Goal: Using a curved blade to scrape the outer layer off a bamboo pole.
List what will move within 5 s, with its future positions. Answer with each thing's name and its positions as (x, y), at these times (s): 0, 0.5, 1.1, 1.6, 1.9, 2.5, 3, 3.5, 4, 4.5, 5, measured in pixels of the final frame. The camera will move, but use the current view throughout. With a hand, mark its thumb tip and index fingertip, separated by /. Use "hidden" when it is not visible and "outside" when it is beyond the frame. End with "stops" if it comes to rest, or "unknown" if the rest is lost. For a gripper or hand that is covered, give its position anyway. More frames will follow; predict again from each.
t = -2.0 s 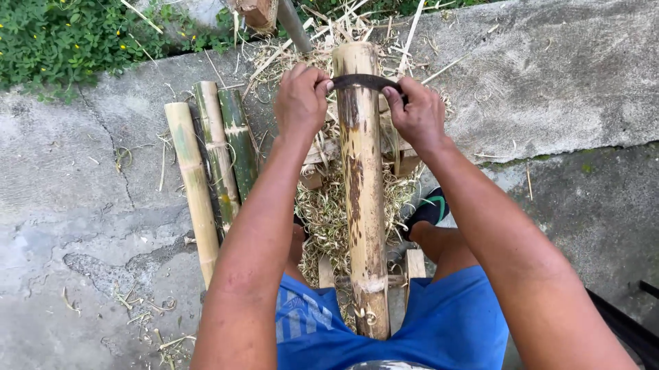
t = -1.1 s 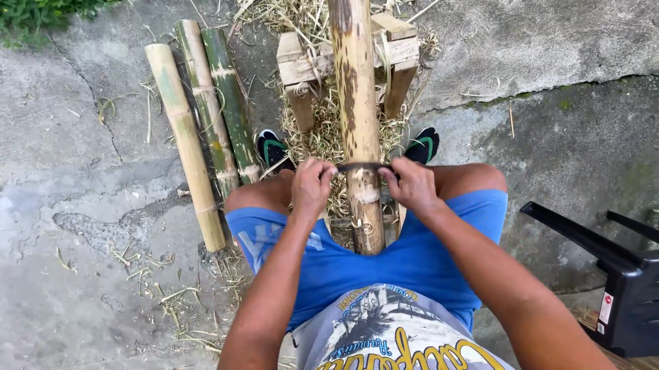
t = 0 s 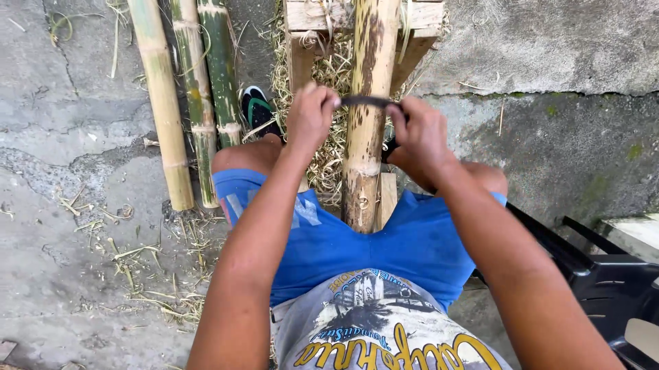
curved dark metal blade: (372, 101) (376, 157) outside outside (405, 26) (381, 167) (384, 147) (376, 185) (408, 17) outside (411, 57)
left hand: (337, 98)/(333, 105) (342, 161)/(340, 161) outside outside (362, 22)/(359, 29) (348, 163)/(345, 165) (351, 143)/(348, 146) (349, 179)/(345, 181) (368, 6)/(361, 17) outside (370, 45)/(364, 57)
right hand: (390, 107)/(402, 115) (394, 162)/(398, 163) outside outside/(431, 5) (418, 36)/(427, 54) (395, 172)/(403, 177) (403, 153)/(410, 157) (397, 186)/(400, 186) (425, 28)/(431, 43) outside (426, 67)/(429, 85)

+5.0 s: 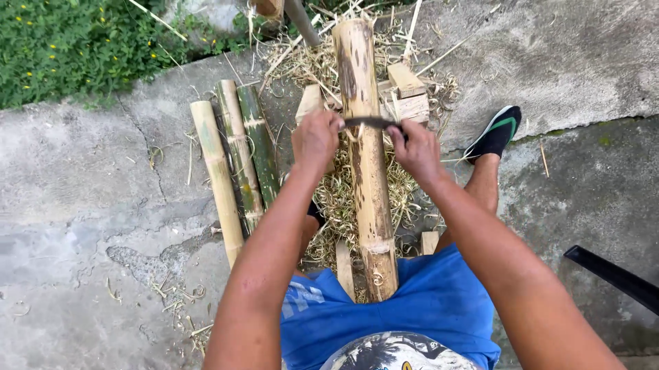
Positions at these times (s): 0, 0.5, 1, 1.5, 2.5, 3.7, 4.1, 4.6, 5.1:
curved dark metal blade: (375, 121) (384, 239) (363, 71) (352, 47) (336, 16) (341, 16) (339, 33) (339, 52) (350, 142)
left hand: (336, 120)/(334, 130) (350, 241)/(350, 244) (325, 76)/(323, 86) (312, 57)/(313, 64) (307, 24)/(307, 28) (321, 5)/(317, 9) (318, 23)/(314, 27) (313, 50)/(311, 56) (319, 137)/(317, 145)
right hand: (391, 127)/(400, 141) (401, 240)/(404, 240) (379, 77)/(389, 88) (368, 51)/(380, 65) (355, 23)/(368, 39) (350, 31)/(356, 49) (355, 49)/(359, 67) (354, 60)/(367, 75) (369, 153)/(382, 161)

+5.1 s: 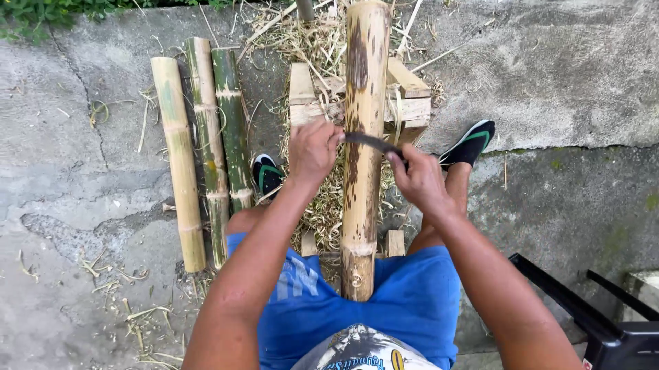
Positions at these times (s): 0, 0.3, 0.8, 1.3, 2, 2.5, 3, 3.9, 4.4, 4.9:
curved dark metal blade: (373, 142) (377, 227) (384, 51) (384, 86) (376, 242) (384, 121) (379, 109) (377, 240) (381, 122) (377, 154)
left hand: (342, 132)/(338, 140) (345, 226)/(344, 228) (344, 49)/(341, 56) (349, 79)/(340, 85) (349, 243)/(345, 245) (350, 115)/(342, 118) (344, 93)/(337, 94) (349, 244)/(346, 243) (342, 104)/(335, 107) (346, 148)/(342, 152)
right hand: (391, 155)/(402, 165) (396, 226)/(402, 227) (400, 70)/(400, 83) (399, 97)/(405, 110) (389, 248)/(397, 250) (400, 132)/(407, 140) (398, 115)/(399, 115) (388, 243)/(394, 243) (394, 132)/(395, 129) (386, 163)/(390, 171)

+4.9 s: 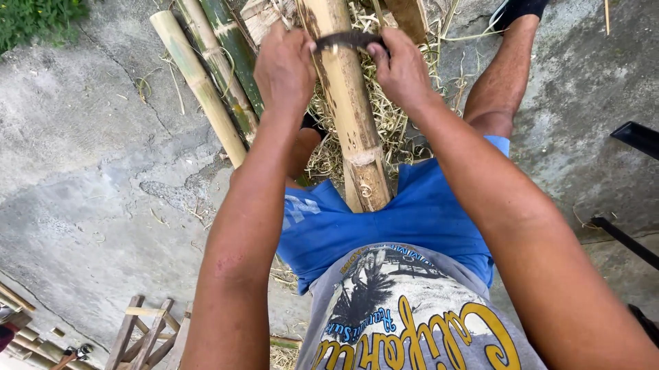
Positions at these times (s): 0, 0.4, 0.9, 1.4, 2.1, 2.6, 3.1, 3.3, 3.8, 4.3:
curved dark metal blade: (352, 38) (377, 127) (374, 123) outside (377, 134) (374, 103) outside outside outside outside
left hand: (308, 43)/(306, 50) (343, 129)/(340, 136) (338, 135)/(334, 139) outside (347, 138)/(342, 140) (338, 112)/(335, 113) outside outside outside outside
right hand: (371, 45)/(381, 55) (394, 128)/(402, 129) (394, 124)/(400, 123) (361, 7)/(371, 18) (392, 135)/(399, 134) (390, 107)/(399, 109) outside outside outside outside

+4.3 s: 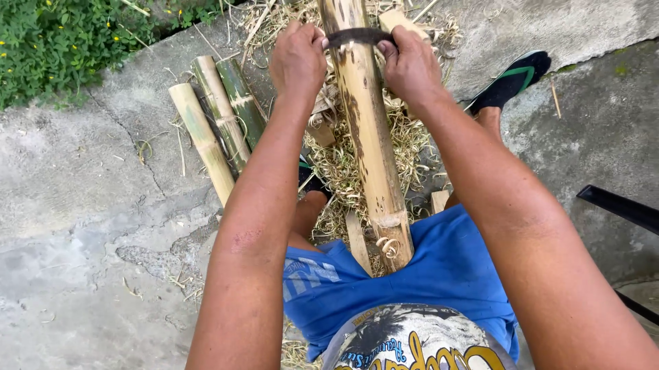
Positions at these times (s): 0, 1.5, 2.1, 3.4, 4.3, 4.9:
curved dark metal blade: (362, 35) outside outside outside outside outside
left hand: (324, 38)/(321, 45) outside outside outside outside outside
right hand: (382, 41)/(390, 54) outside outside/(362, 1) outside/(372, 6) (370, 7)/(379, 24) outside

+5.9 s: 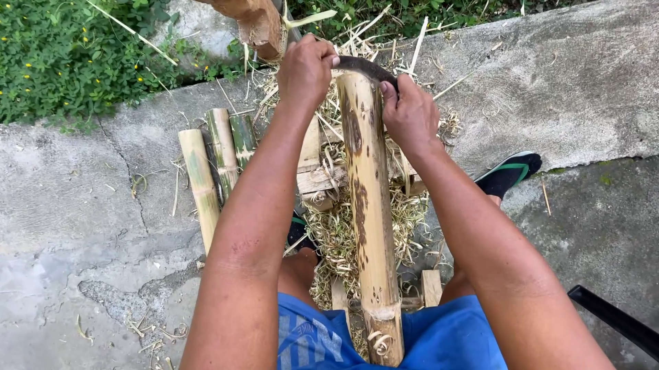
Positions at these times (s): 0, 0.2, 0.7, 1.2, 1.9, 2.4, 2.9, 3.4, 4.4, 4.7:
curved dark metal blade: (369, 68) (373, 83) (372, 64) (375, 191) (368, 59) (373, 90) (371, 82) (371, 64) (373, 93) (375, 83)
left hand: (335, 59)/(334, 64) (340, 73)/(336, 78) (334, 64)/(332, 70) (338, 196)/(336, 199) (336, 53)/(329, 57) (335, 77)/(334, 82) (333, 61)/(333, 68) (335, 52)/(330, 57) (337, 83)/(333, 89) (347, 65)/(341, 68)
right hand: (384, 83)/(397, 100) (392, 99)/(400, 117) (389, 79)/(400, 95) (392, 196)/(408, 201) (384, 72)/(386, 86) (387, 103)/(393, 121) (387, 97)/(386, 112) (387, 76)/(390, 93) (387, 105)/(391, 120) (387, 98)/(391, 114)

